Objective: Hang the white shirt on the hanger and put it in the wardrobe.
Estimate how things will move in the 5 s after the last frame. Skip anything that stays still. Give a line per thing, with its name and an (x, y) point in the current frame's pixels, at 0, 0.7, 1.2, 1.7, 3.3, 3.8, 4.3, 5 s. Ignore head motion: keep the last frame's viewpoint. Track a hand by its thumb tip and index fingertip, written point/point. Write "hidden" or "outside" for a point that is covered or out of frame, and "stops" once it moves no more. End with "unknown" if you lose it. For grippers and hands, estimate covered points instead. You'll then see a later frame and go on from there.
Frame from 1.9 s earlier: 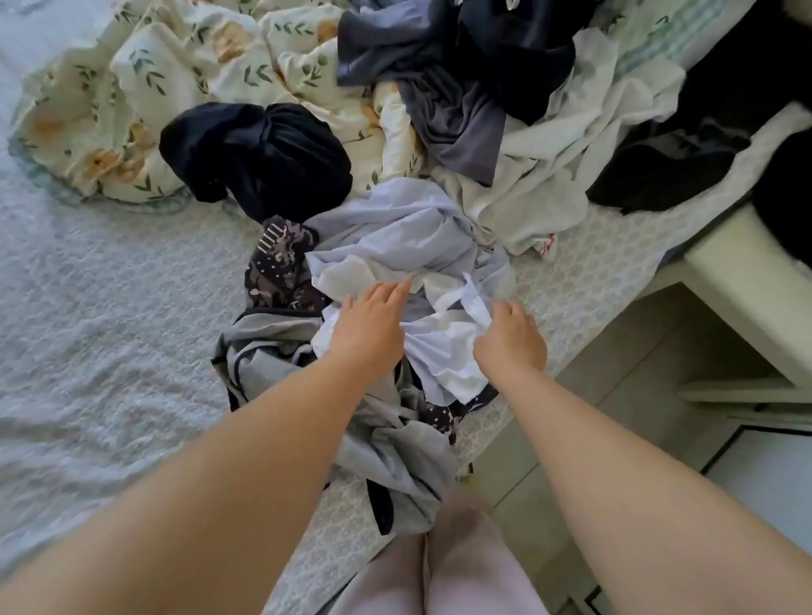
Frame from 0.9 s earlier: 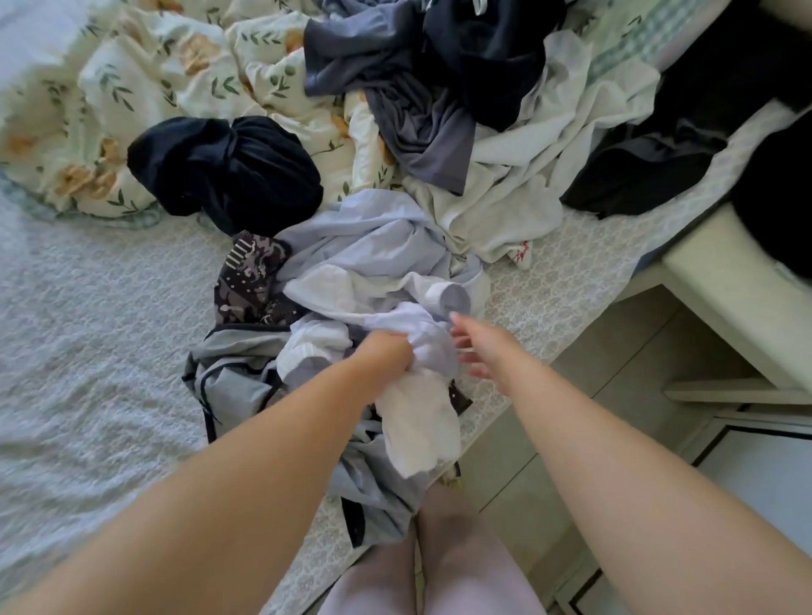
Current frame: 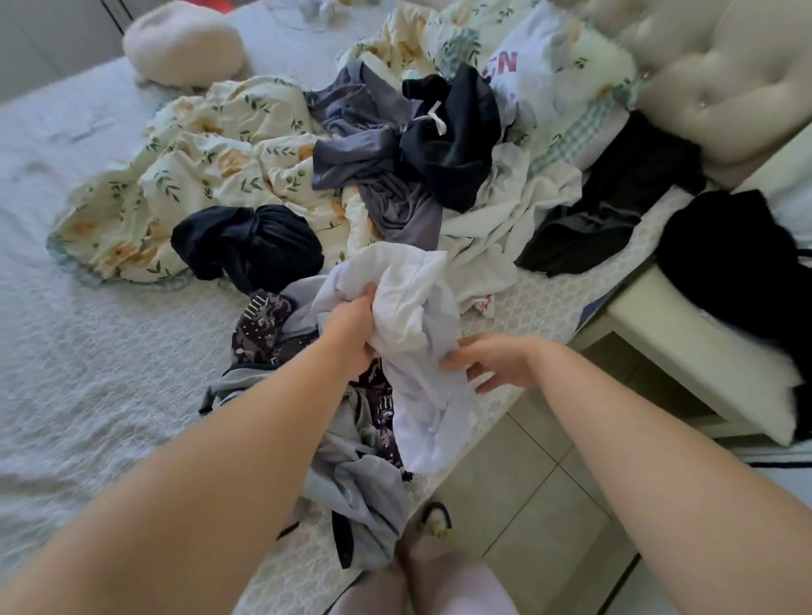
pale lavender-white shirt: (406, 336) (421, 297) (423, 297) (469, 369) (443, 313) (488, 248) (467, 282) (414, 291)
left hand: (379, 283)/(383, 293) (415, 189)/(419, 240) (377, 259)/(352, 275) (452, 364)/(474, 345) (403, 126)/(408, 131) (455, 250)/(461, 257) (432, 116)/(442, 120) (420, 134)/(470, 124)
right hand: (438, 367)/(432, 361) (559, 171)/(530, 178) (624, 224)/(622, 230) (478, 295)/(473, 300) (501, 179)/(495, 212) (572, 60)/(541, 64) (617, 106)/(601, 90) (472, 255)/(489, 167)

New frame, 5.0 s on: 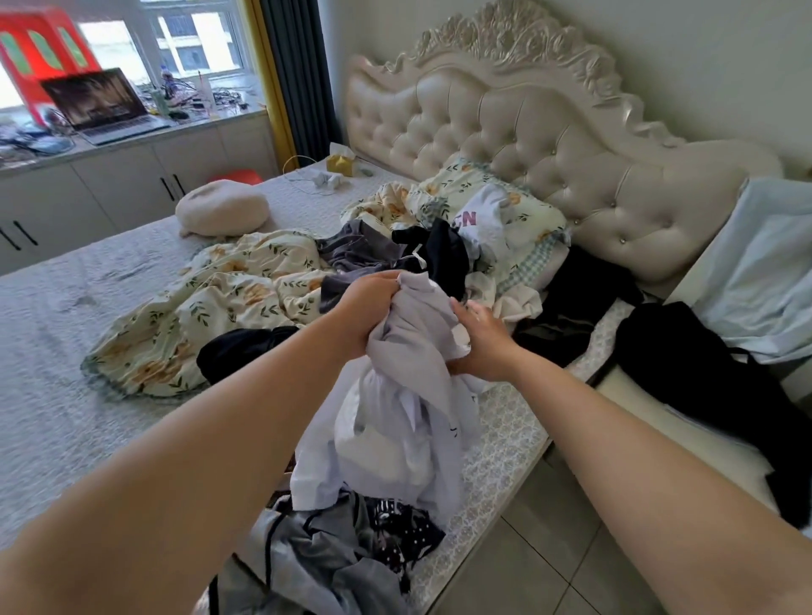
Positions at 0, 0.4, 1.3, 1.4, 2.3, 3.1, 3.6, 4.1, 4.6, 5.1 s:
pale lavender-white shirt: (400, 393) (412, 400) (415, 399) (415, 399) (438, 402) (455, 387) (464, 372) (444, 398) (453, 394) (446, 388)
left hand: (400, 293)/(426, 292) (339, 295)/(356, 288) (388, 274)/(400, 287) (387, 268)/(399, 281) (376, 305)/(391, 312) (422, 382)/(379, 361) (413, 374)/(425, 378) (436, 294)/(420, 290) (465, 258)/(458, 275) (328, 288)/(339, 280)
right hand: (441, 365)/(449, 306) (475, 286)/(463, 295) (423, 329)/(434, 282) (430, 358)/(433, 340) (441, 309)/(477, 304) (497, 287)/(475, 295) (512, 279)/(494, 289) (486, 307)/(513, 274) (492, 292)/(501, 289) (611, 298)/(587, 298)

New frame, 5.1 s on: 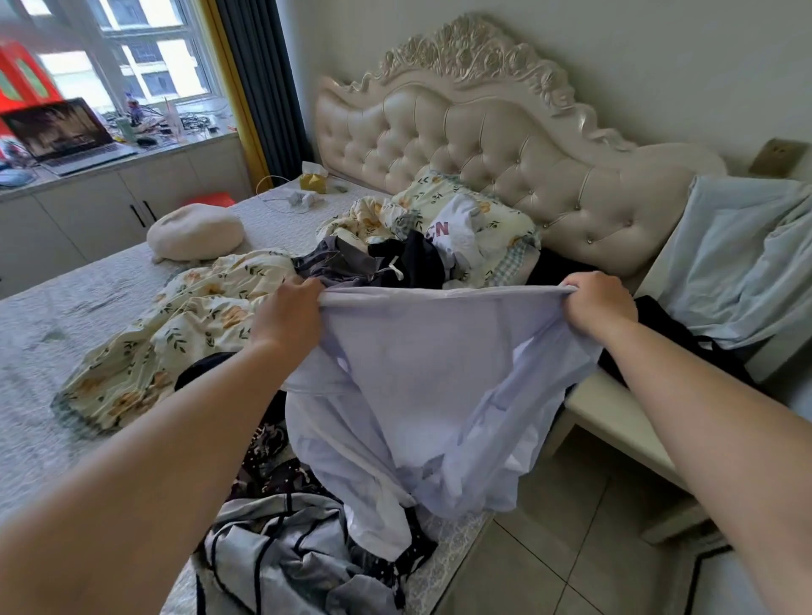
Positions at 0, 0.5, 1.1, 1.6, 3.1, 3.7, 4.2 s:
pale lavender-white shirt: (425, 393) (440, 410) (490, 363) outside hidden hidden hidden
left hand: (303, 305)/(314, 296) (339, 335)/(355, 338) (474, 109)/(484, 132) unknown
right hand: (574, 295)/(553, 296) (597, 326)/(570, 330) (660, 117)/(652, 132) unknown

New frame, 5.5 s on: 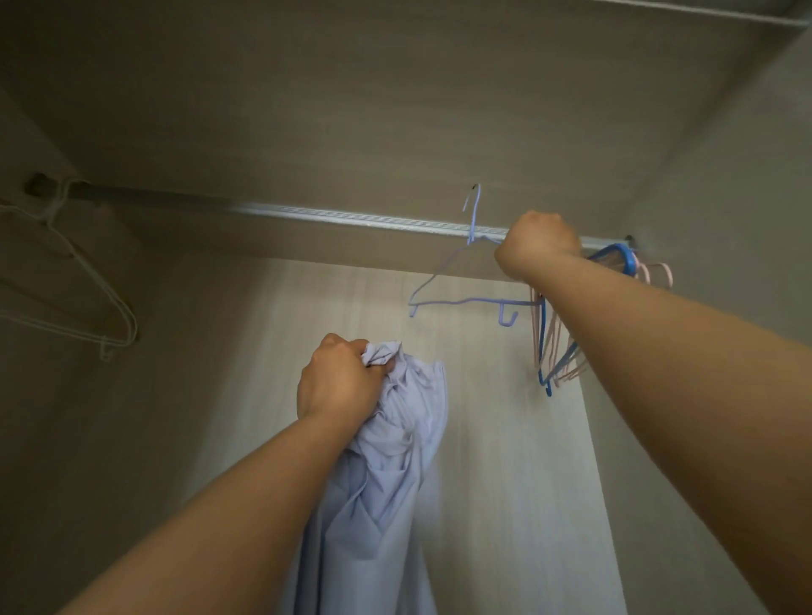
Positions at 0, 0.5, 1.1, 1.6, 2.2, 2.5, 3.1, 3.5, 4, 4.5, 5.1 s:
pale lavender-white shirt: (374, 488) (338, 551) outside outside outside outside outside outside outside hidden hidden
lavender wire hanger: (482, 269) (446, 287) (364, 506) outside outside outside outside outside outside outside outside
left hand: (386, 350)/(368, 375) (353, 419)/(334, 446) (303, 580)/outside outside outside outside outside outside outside outside outside
right hand: (515, 247)/(519, 245) (495, 270)/(488, 266) (456, 475)/(441, 473) outside outside outside outside outside outside outside outside

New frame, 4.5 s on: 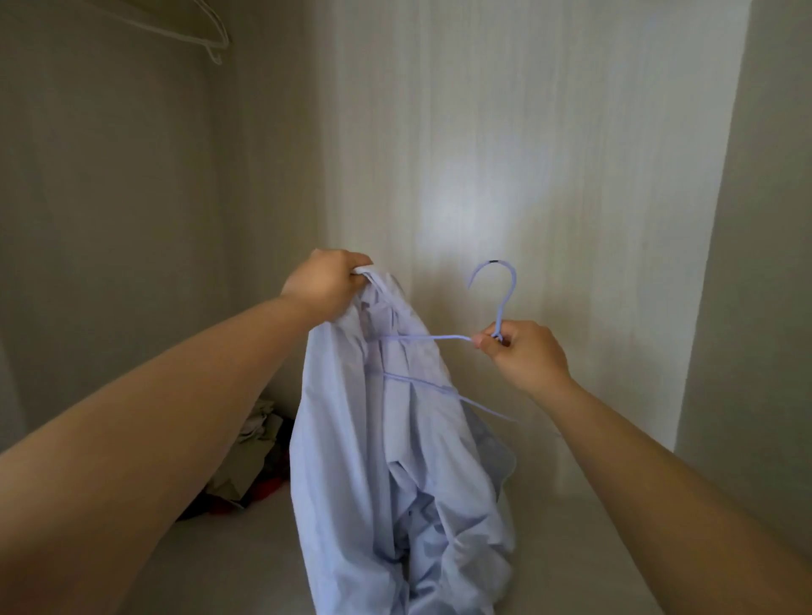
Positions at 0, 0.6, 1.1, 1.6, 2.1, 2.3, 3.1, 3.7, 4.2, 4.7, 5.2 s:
pale lavender-white shirt: (393, 457) (374, 463) (375, 453) (380, 460) (384, 455) (367, 454) (342, 428) (374, 426) (391, 433) (400, 435) (406, 421)
lavender wire hanger: (476, 368) (448, 361) (447, 356) (445, 358) (414, 327) (390, 302) (355, 292) (350, 304) (377, 335) (383, 313) (437, 288)
left hand: (354, 274)/(360, 287) (352, 272)/(324, 298) (393, 319)/(386, 299) (422, 318)/(416, 317) (404, 283)/(385, 306) (365, 269)/(360, 291) (324, 250)/(333, 264) (328, 264)/(313, 281) (369, 295)/(352, 314) (355, 268)/(352, 293) (301, 211)/(299, 233)
right hand: (476, 333)/(477, 341) (448, 322)/(449, 333) (453, 307)/(452, 315) (464, 316)/(466, 324) (476, 325)/(479, 320) (459, 387)/(473, 398) (491, 360)/(483, 372) (512, 292)/(503, 307) (491, 270)/(473, 280) (413, 278)/(415, 281) (473, 243)/(473, 259)

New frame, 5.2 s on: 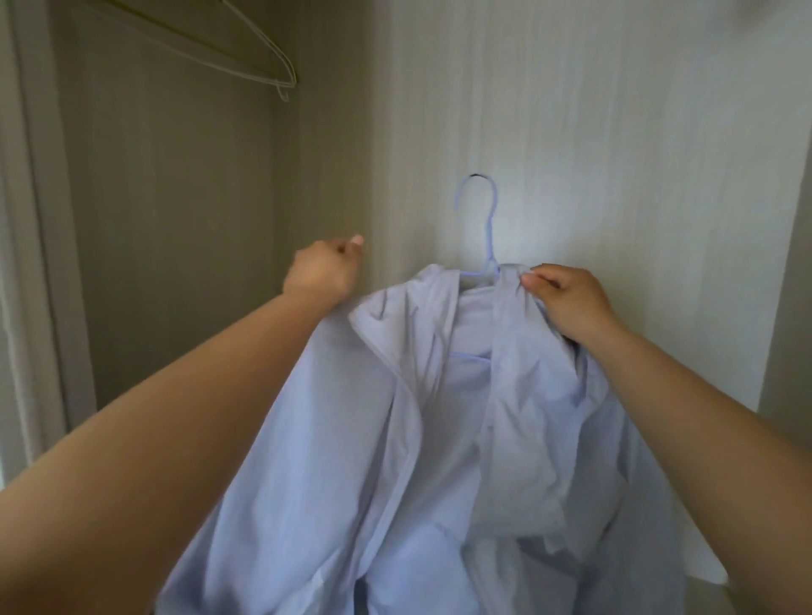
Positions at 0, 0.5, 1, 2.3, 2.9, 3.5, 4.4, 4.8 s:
pale lavender-white shirt: (444, 450) (497, 404) (495, 426) (459, 400) (443, 373) (444, 381) (467, 326) (470, 271)
lavender wire hanger: (482, 317) (563, 279) (538, 299) (454, 273) (407, 258) (435, 271) (464, 172) (464, 112)
left hand: (356, 236)/(352, 256) (357, 291)/(348, 311) (406, 243)/(403, 242) (408, 231)/(382, 253) (364, 223)/(359, 250) (393, 234)/(374, 251) (406, 232)/(352, 197) (433, 153)/(412, 153)
right hand: (522, 275)/(521, 290) (613, 250)/(604, 262) (587, 261)/(577, 266) (552, 225)/(538, 223) (531, 242)/(521, 268) (550, 197)/(535, 224) (545, 166)/(543, 182) (533, 107)/(536, 122)

